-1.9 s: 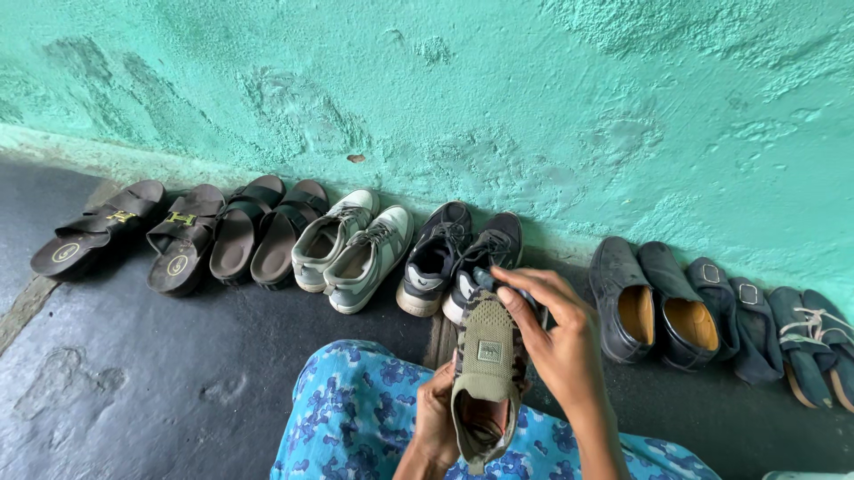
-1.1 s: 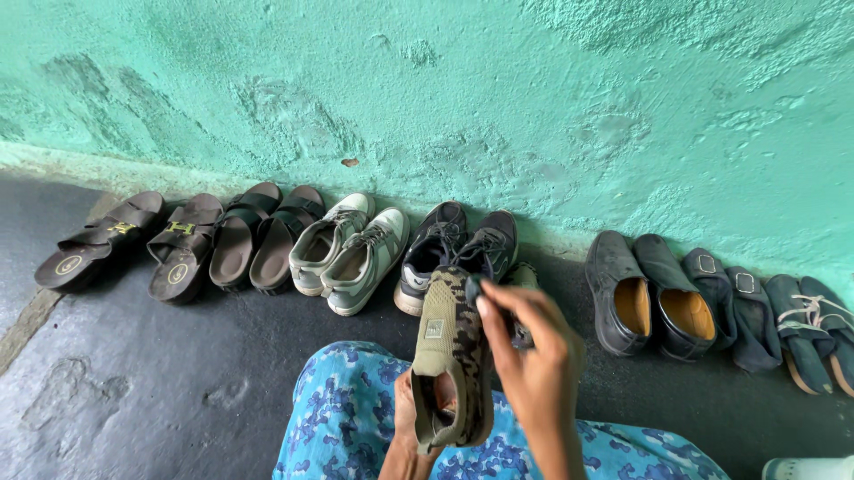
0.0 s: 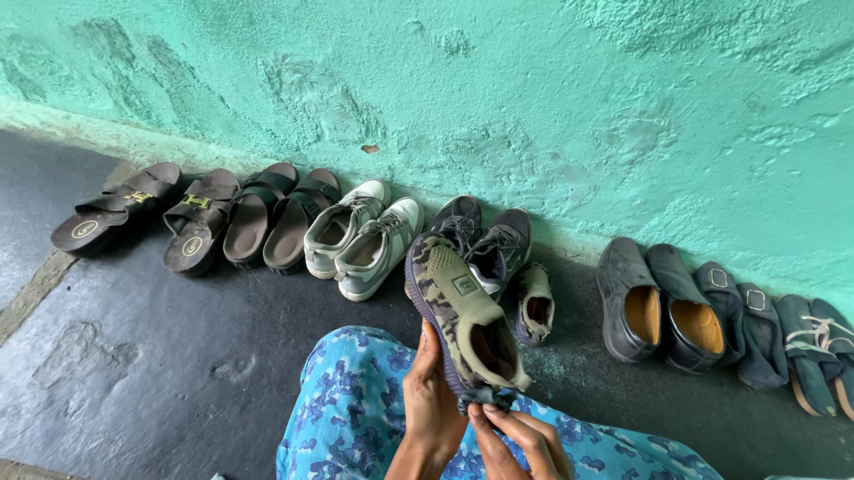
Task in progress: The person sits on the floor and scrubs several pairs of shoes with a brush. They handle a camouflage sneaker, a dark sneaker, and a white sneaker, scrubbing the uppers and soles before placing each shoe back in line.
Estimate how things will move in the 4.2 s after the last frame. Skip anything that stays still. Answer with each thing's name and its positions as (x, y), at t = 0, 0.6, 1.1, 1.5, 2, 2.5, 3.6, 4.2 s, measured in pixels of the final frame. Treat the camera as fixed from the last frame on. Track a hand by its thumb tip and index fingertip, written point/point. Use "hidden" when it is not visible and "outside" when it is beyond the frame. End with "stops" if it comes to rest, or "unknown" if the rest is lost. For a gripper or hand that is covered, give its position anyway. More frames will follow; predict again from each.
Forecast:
small camouflage sneaker: (462, 320) (503, 323) (514, 290) (519, 340) (518, 365) (475, 344) (447, 329) (445, 325)
small dark blue scrubbing rag: (484, 399) (475, 381) (475, 344) (476, 312) (480, 271) (488, 266) (485, 414) (484, 408)
left hand: (425, 333)/(450, 305) (448, 341)/(477, 316) (462, 350)/(503, 339) (477, 349)/(512, 328) (471, 343)/(510, 333) (437, 333)/(492, 326) (417, 330)/(460, 316) (409, 330)/(464, 315)
right hand: (478, 429)/(470, 412) (475, 424)/(467, 392) (462, 350)/(461, 320) (498, 341)/(479, 312) (506, 293)/(492, 271) (512, 288)/(504, 266) (491, 422)/(494, 408) (478, 428)/(485, 419)

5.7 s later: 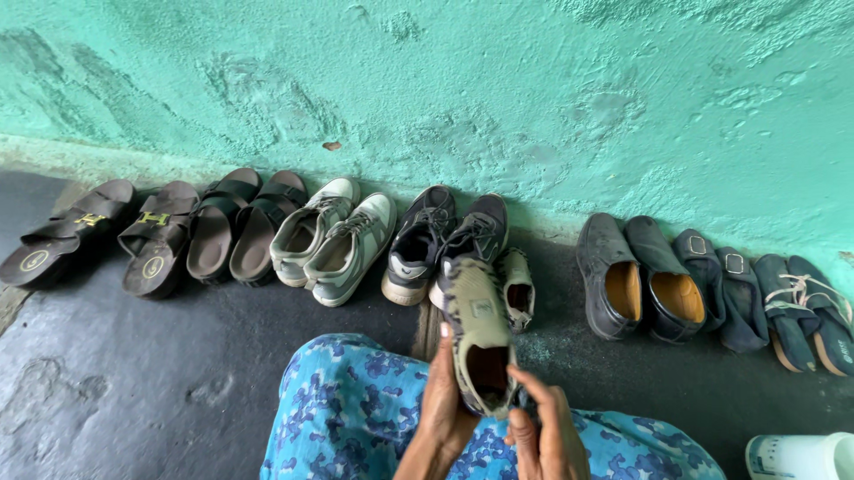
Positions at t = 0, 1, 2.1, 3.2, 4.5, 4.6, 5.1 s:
small camouflage sneaker: (480, 333) (556, 285) (558, 297) stops
dark lace-up sneaker with white sole: (475, 240) (475, 240) (475, 240) (458, 291) (444, 305) (451, 311) (464, 336)
small dark blue scrubbing rag: hidden hidden (570, 337) (487, 356) (456, 318) (479, 290) (487, 282)
left hand: (441, 329)/(484, 328) (504, 320)/(484, 306) (462, 319)/(458, 303) (470, 340)/(464, 323) (453, 382)/(442, 360) (461, 379)/(439, 366) (481, 386)/(487, 381)
right hand: (522, 405)/(519, 371) (554, 332)/(564, 327) (559, 337)/(573, 323) (477, 350)/(480, 334) (471, 332)/(471, 316) (489, 310)/(494, 294) (496, 299)/(502, 281)

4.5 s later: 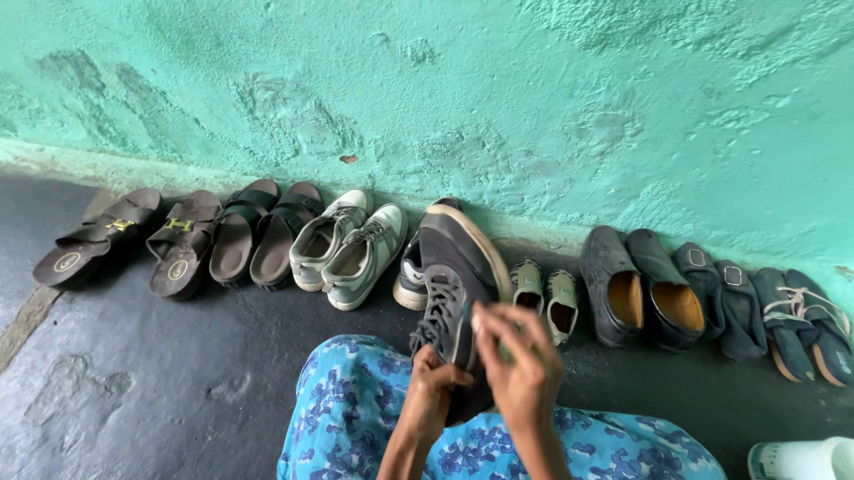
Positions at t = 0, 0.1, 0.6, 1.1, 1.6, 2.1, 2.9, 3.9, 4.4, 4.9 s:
dark lace-up sneaker with white sole: (458, 300) (464, 305) (477, 324) (482, 333) (482, 331) (467, 319) (494, 336) (450, 351) (455, 347) (454, 346)
small dark blue scrubbing rag: (468, 313) (491, 287) (498, 277) (537, 328) (550, 334) (531, 336) (559, 308) (528, 285) (544, 283) (524, 277)
left hand: (464, 377)/(454, 356) (472, 374)/(451, 362) (491, 379)/(496, 375) (486, 388)/(492, 384) (486, 384)/(488, 377) (477, 377)/(472, 360) (503, 395)/(497, 380) (477, 401)/(476, 368) (475, 421)/(478, 378) (472, 392)/(460, 358)
right hand: (482, 326)/(483, 311) (500, 305)/(504, 290) (506, 293)/(512, 276) (535, 345)/(545, 328) (550, 348)/(563, 329) (537, 340)/(547, 320) (560, 332)/(572, 313) (545, 293)/(525, 277) (569, 292)/(539, 278) (552, 291)/(529, 269)

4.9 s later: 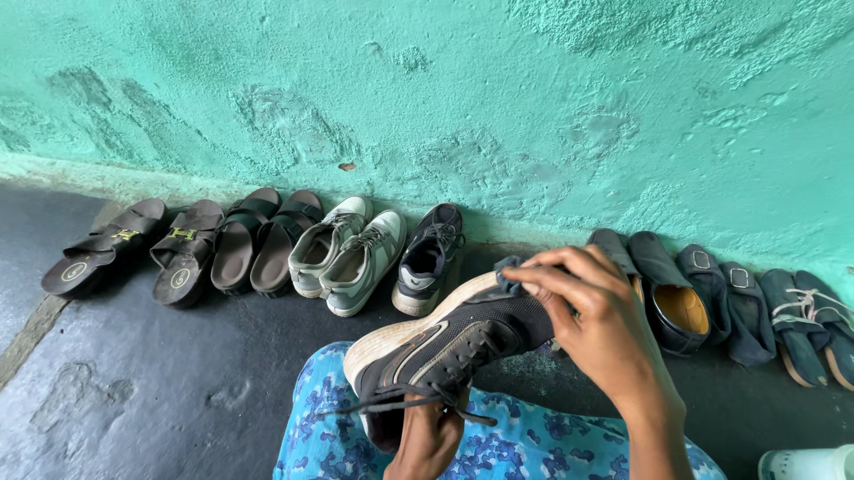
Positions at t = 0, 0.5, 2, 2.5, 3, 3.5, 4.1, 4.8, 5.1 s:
dark lace-up sneaker with white sole: (447, 349) (451, 324) (449, 349) (437, 342) (479, 328) (486, 321) (488, 315) (443, 313) (454, 325)
small dark blue scrubbing rag: (506, 277) (518, 274) (482, 333) (502, 415) (547, 352) (544, 342) (508, 322) (491, 325) (441, 320)
left hand: (465, 394)/(450, 360) (454, 378)/(452, 361) (407, 348)/(442, 335) (391, 344)/(421, 329) (442, 348)/(466, 338) (449, 341)/(466, 339) (440, 350)/(463, 339) (418, 342)/(428, 321) (420, 328)/(437, 333)
right hand: (534, 291)/(511, 269) (528, 308)/(537, 287) (493, 359)/(499, 338) (495, 449)/(508, 436) (550, 386)/(559, 368) (539, 369)/(551, 350) (518, 346)/(522, 322) (498, 344)/(498, 325) (464, 342)/(458, 320)

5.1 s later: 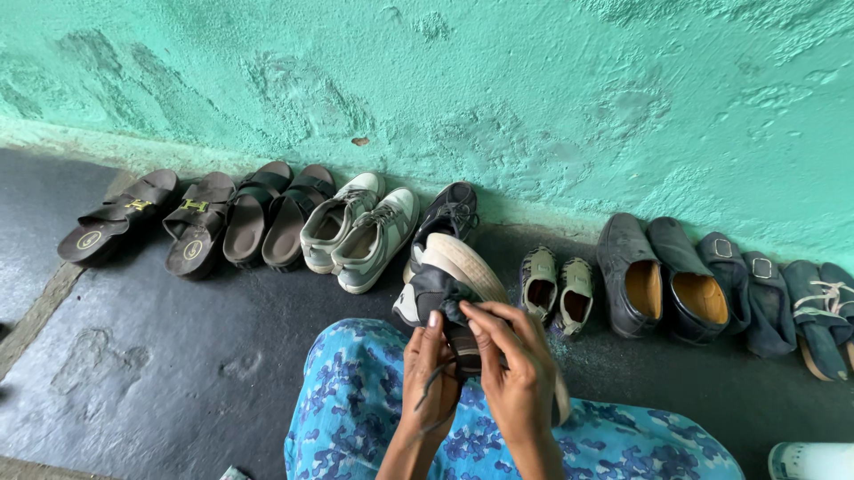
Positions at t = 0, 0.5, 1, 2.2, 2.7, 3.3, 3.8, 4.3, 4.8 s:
dark lace-up sneaker with white sole: (467, 313) (456, 306) (449, 305) (460, 314) (473, 325) (450, 323) (449, 319) (480, 298) (485, 303)
small dark blue scrubbing rag: (455, 308) (480, 316) (523, 363) (538, 363) (564, 340) (518, 303) (546, 308) (499, 298) (441, 353)
left hand: (432, 315)/(449, 321) (419, 315)/(423, 333) (393, 310)/(416, 308) (371, 317)/(392, 304) (436, 319)/(450, 321) (445, 327)/(468, 327) (426, 323)/(452, 319) (418, 318)/(447, 307) (430, 329)/(464, 336)
right hand: (478, 331)/(473, 309) (495, 342)/(493, 321) (534, 371)/(533, 351) (535, 364)/(581, 344) (561, 337)/(587, 310) (557, 317)/(528, 288) (563, 307)/(553, 279) (512, 322)/(518, 304) (457, 365)/(454, 348)

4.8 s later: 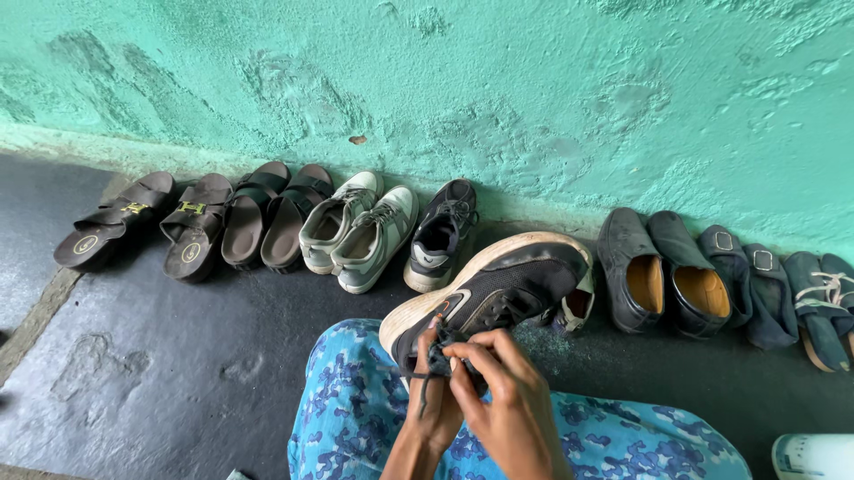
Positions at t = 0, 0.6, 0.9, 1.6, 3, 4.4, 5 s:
dark lace-up sneaker with white sole: (486, 301) (485, 299) (493, 293) (502, 292) (483, 301) (487, 287) (480, 296)
small dark blue scrubbing rag: (442, 352) (504, 289) (483, 303) (462, 286) (451, 316) (493, 300) (484, 328)
left hand: (430, 328)/(464, 335) (427, 322)/(450, 311) (427, 319)/(448, 309) (434, 323)/(457, 308) (429, 336)/(466, 333) (417, 322)/(441, 306) (422, 321)/(446, 308)
right hand: (458, 365)/(455, 347) (516, 307)/(507, 281) (496, 335)/(503, 309) (488, 301)/(487, 273) (474, 360)/(472, 331) (501, 348)/(505, 322) (501, 348)/(505, 329)

